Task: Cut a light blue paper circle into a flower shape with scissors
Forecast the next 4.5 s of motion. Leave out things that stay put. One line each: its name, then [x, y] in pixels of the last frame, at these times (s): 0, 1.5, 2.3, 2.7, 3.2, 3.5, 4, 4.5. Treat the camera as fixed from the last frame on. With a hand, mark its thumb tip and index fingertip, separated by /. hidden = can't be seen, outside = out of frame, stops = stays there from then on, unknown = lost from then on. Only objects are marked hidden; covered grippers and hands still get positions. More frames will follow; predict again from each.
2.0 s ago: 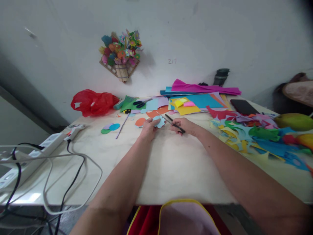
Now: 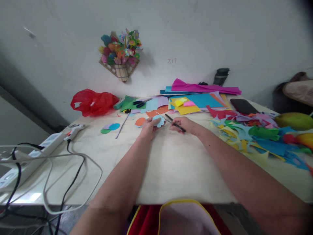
light blue paper flower: [159, 121] [158, 118] [159, 117] [164, 121] [167, 126] [168, 123] [167, 122] [162, 118]
black-handled scissors: [174, 123] [174, 122] [176, 121] [177, 118] stops
left hand: [161, 119]/[161, 118] [162, 121]/[162, 118] [162, 119]/[162, 119] [167, 122]/[165, 124] [171, 128]/[169, 129] [166, 121]/[168, 125] [167, 124]/[165, 124] [163, 119]/[163, 119]
right hand: [169, 128]/[172, 127] [170, 128]/[173, 127] [173, 124]/[177, 125] [174, 124]/[174, 119] [172, 123]/[173, 117] [173, 122]/[173, 115] [172, 121]/[173, 115] [170, 122]/[172, 117]

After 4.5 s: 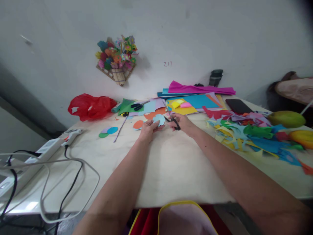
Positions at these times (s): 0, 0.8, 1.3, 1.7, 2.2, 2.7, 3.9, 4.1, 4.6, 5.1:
right hand: [167, 124]/[169, 119] [167, 127]/[171, 129] stops

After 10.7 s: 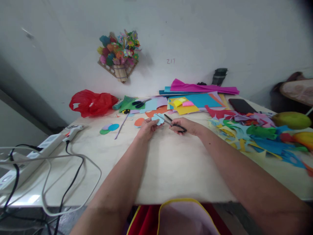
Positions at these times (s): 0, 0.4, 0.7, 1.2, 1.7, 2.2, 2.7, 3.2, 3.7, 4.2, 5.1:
light blue paper flower: [158, 119] [159, 119] [160, 120] [161, 121] [163, 122] stops

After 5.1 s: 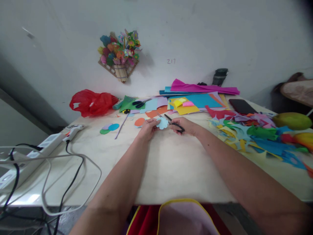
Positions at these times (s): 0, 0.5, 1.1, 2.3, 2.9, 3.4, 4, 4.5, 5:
light blue paper flower: [162, 123] [161, 123] [162, 124] [162, 124] [162, 124] [163, 127] [167, 131] [166, 127] [163, 117]
left hand: [161, 121]/[158, 123] [160, 120]/[157, 123] [160, 121]/[158, 123] [161, 121]/[158, 123] [160, 121]/[158, 123] [163, 123]/[162, 124] [169, 128]/[167, 128] [169, 127]/[166, 127] [165, 121]/[164, 120]
right hand: [168, 127]/[171, 128] [167, 127]/[171, 128] [168, 127]/[172, 128] [168, 128]/[171, 128] [168, 127]/[170, 128] [170, 124]/[171, 122] [170, 127]/[169, 120] [170, 123]/[171, 116] [168, 123]/[171, 116]

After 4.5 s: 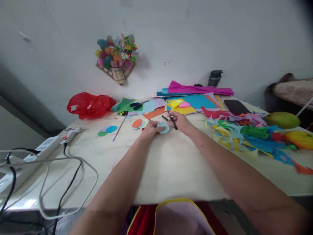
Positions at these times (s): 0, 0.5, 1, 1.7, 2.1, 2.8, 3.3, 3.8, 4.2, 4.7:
light blue paper flower: [163, 128] [160, 119] [153, 116] [153, 117] [154, 119] stops
left hand: [166, 128]/[163, 128] [162, 123]/[161, 121] [155, 119]/[155, 119] [155, 122]/[155, 119] [156, 123]/[157, 120] stops
right hand: [167, 124]/[167, 117] [164, 124]/[168, 118] [164, 125]/[166, 125] [166, 128]/[169, 130] stops

